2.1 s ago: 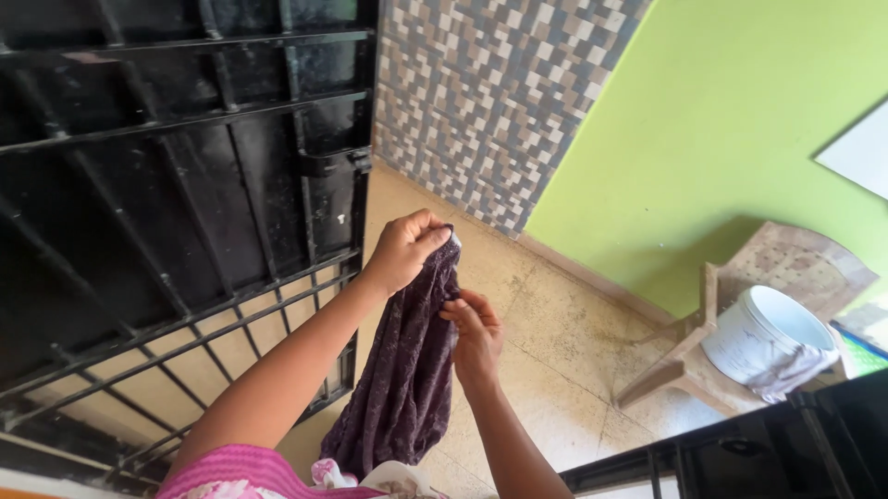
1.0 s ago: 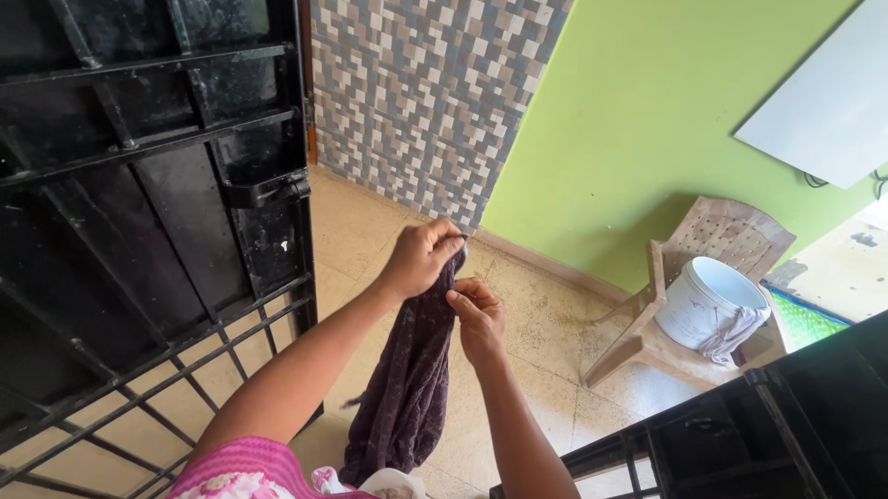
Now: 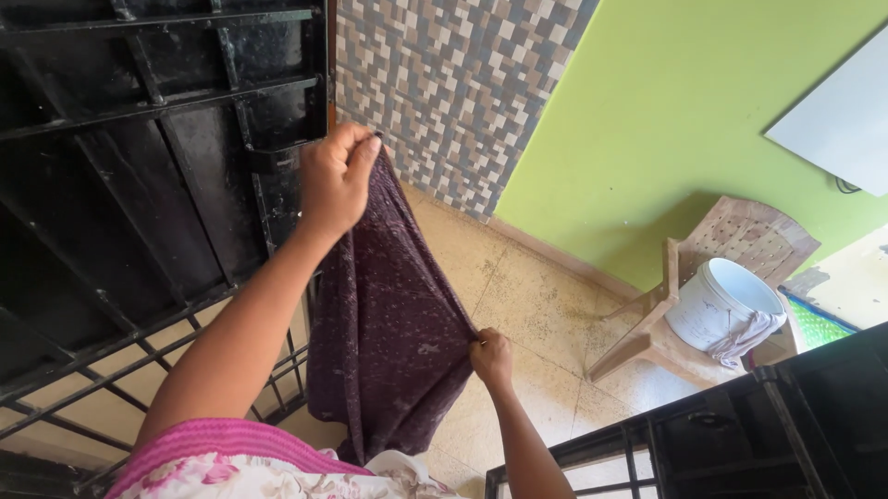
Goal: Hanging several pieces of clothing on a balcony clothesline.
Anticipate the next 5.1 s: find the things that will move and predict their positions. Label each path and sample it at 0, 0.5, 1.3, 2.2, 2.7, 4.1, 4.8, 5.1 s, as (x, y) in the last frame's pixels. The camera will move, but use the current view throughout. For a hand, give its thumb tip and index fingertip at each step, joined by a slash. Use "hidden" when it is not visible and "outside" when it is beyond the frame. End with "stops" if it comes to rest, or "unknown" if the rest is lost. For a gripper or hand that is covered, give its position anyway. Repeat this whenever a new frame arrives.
dark purple patterned garment: (386, 319) (385, 310) (370, 315) (431, 381) (436, 371) (401, 326) stops
left hand: (375, 133)/(377, 145) (326, 106)/(329, 117) (293, 111)/(294, 123) (484, 297)/(479, 297) (479, 253)/(473, 260) (424, 204)/(414, 214) (405, 192)/(395, 200) (396, 197)/(389, 205)
right hand: (479, 343)/(473, 342) (508, 323)/(502, 321) (497, 337)/(499, 347) (494, 282)/(496, 282) (496, 312)/(493, 302) (467, 310)/(477, 310) (498, 298)/(508, 309) (504, 286)/(515, 281)

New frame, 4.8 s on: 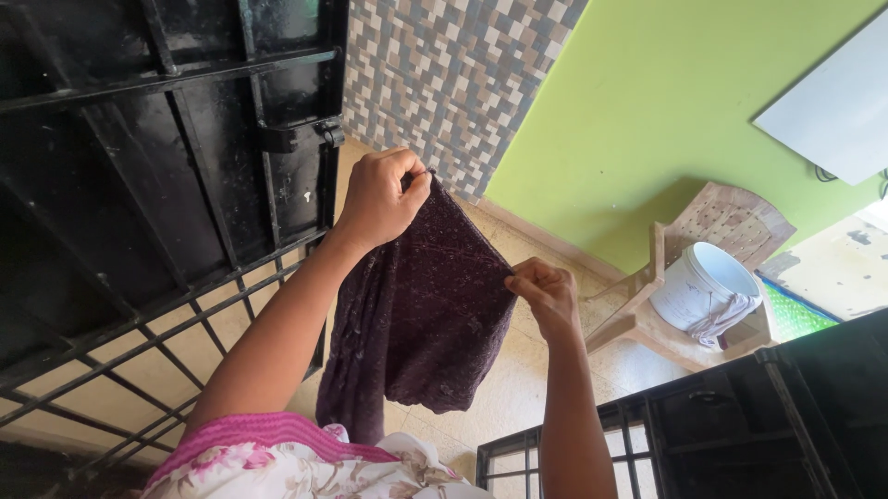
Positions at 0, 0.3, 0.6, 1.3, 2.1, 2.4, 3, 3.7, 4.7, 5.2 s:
dark purple patterned garment: (420, 305) (416, 308) (423, 307) (426, 338) (405, 322) (396, 303) (370, 317) (384, 363) (363, 333) (360, 325)
left hand: (428, 175)/(416, 183) (415, 180)/(408, 187) (399, 180)/(391, 190) (452, 237)/(449, 240) (429, 195)/(423, 206) (403, 173)/(396, 180) (421, 207)/(414, 213) (429, 265)/(426, 268) (374, 204)/(368, 211) (331, 193)/(324, 198)
right hand: (510, 283)/(520, 293) (517, 270)/(529, 266) (516, 257)/(524, 251) (488, 243)/(492, 238) (484, 261)/(489, 250) (480, 268)/(471, 266) (417, 289)/(412, 289) (443, 300)/(437, 297) (449, 297)/(454, 304) (451, 258)/(458, 266)

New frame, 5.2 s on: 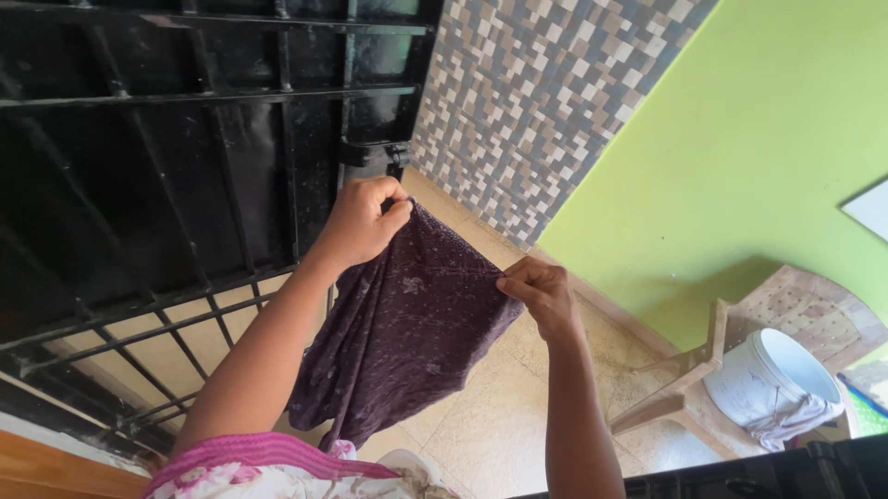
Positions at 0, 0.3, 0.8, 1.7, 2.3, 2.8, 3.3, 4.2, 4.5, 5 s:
dark purple patterned garment: (409, 326) (412, 325) (419, 340) (426, 347) (401, 330) (393, 335) (401, 330) (407, 330) (392, 339) (411, 336)
left hand: (408, 203)/(401, 207) (398, 196)/(393, 199) (435, 230)/(437, 226) (466, 232)/(458, 240) (442, 204)/(439, 216) (440, 204)/(436, 214) (416, 195)/(408, 210) (403, 213)/(397, 222) (412, 231)/(405, 237) (453, 214)/(447, 226)
right hand: (501, 283)/(506, 292) (504, 267)/(519, 257) (476, 249)/(482, 223) (512, 307)/(514, 298) (470, 298)/(479, 300) (453, 313)/(460, 318) (479, 322)/(500, 298) (534, 310)/(539, 308) (530, 309)/(530, 308) (461, 304)/(462, 297)

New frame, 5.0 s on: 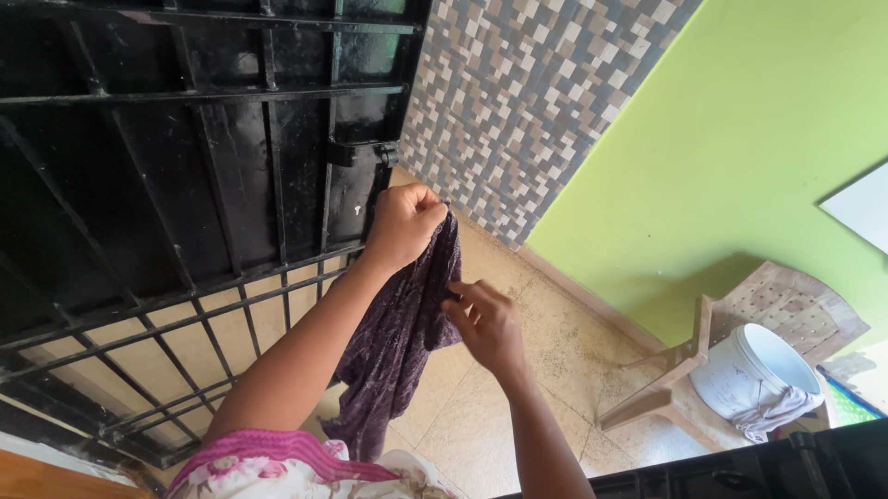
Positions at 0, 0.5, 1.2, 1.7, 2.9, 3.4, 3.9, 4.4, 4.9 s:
dark purple patterned garment: (400, 330) (399, 331) (387, 318) (404, 340) (418, 368) (375, 364) (382, 372) (419, 351) (417, 338)
left hand: (441, 207)/(434, 219) (438, 202)/(434, 216) (412, 194)/(410, 207) (456, 241)/(451, 249) (464, 276)/(464, 282) (415, 257)/(410, 260) (429, 253)/(433, 259) (410, 207)/(406, 212) (410, 187)/(417, 195)
right hand: (449, 297)/(450, 291) (446, 307)/(459, 304) (470, 308)/(472, 313) (457, 311)/(451, 305) (475, 267)/(468, 263) (423, 283)/(407, 261) (440, 282)/(429, 258) (488, 305)/(478, 296) (387, 430)/(406, 410)

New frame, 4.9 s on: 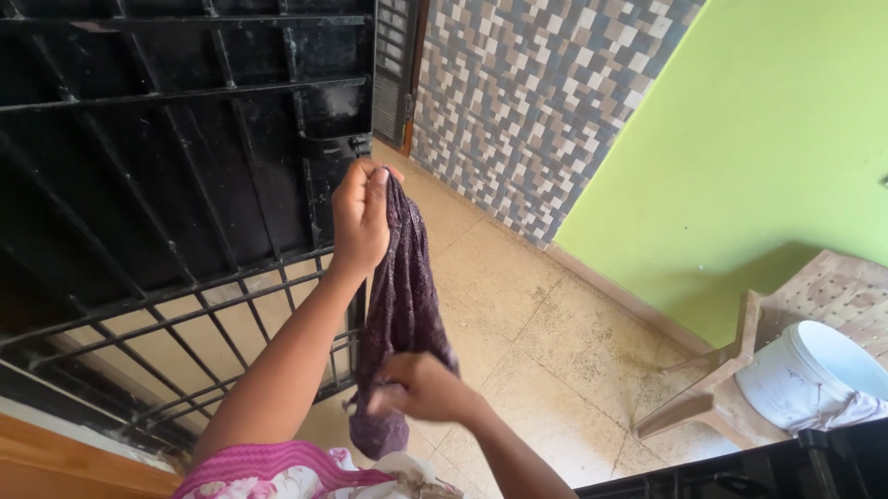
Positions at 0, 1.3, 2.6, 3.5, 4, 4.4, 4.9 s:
dark purple patterned garment: (400, 316) (372, 342) (386, 325) (384, 352) (373, 338) (356, 336) (364, 319)
left hand: (382, 170)/(392, 179) (411, 166)/(408, 170) (384, 164)/(387, 174) (424, 205)/(424, 212) (382, 183)/(386, 186) (340, 163)/(345, 166) (330, 153)/(331, 159)
right hand: (376, 405)/(399, 389) (398, 317)/(411, 301) (492, 298)/(488, 297) (417, 325)/(424, 311) (417, 335)/(411, 351) (409, 341)/(409, 366) (461, 327)/(469, 332)

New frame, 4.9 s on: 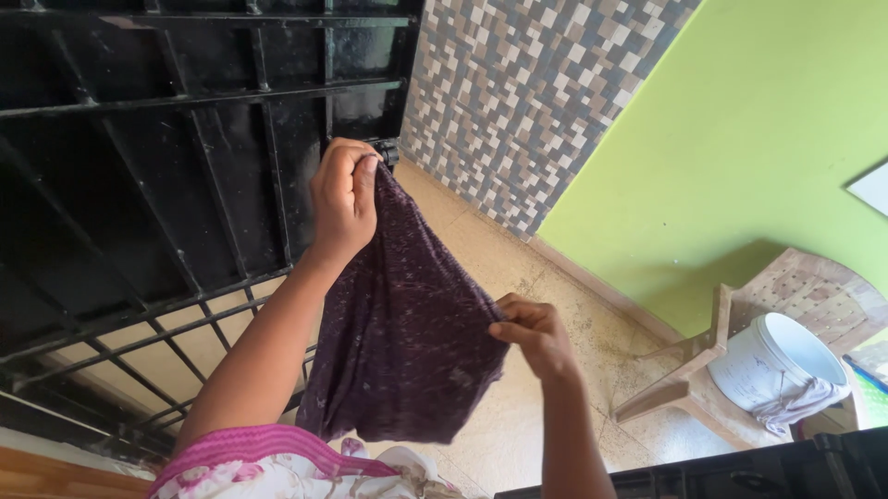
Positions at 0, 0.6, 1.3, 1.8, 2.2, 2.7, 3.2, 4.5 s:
dark purple patterned garment: (398, 326) (439, 274) (519, 257) (568, 258) (610, 218) (637, 207) (685, 220) (855, 323)
left hand: (370, 152)/(369, 158) (427, 144)/(424, 149) (509, 130)/(508, 148) (613, 213)/(607, 216) (663, 172)/(650, 178) (697, 160)/(685, 167) (752, 173)/(739, 181) outside
right hand: (489, 330)/(497, 335) (566, 256)/(575, 253) (601, 240)/(598, 238) (616, 207)/(615, 206) (660, 188)/(656, 185) (683, 236)/(677, 237) (704, 251)/(711, 256) outside

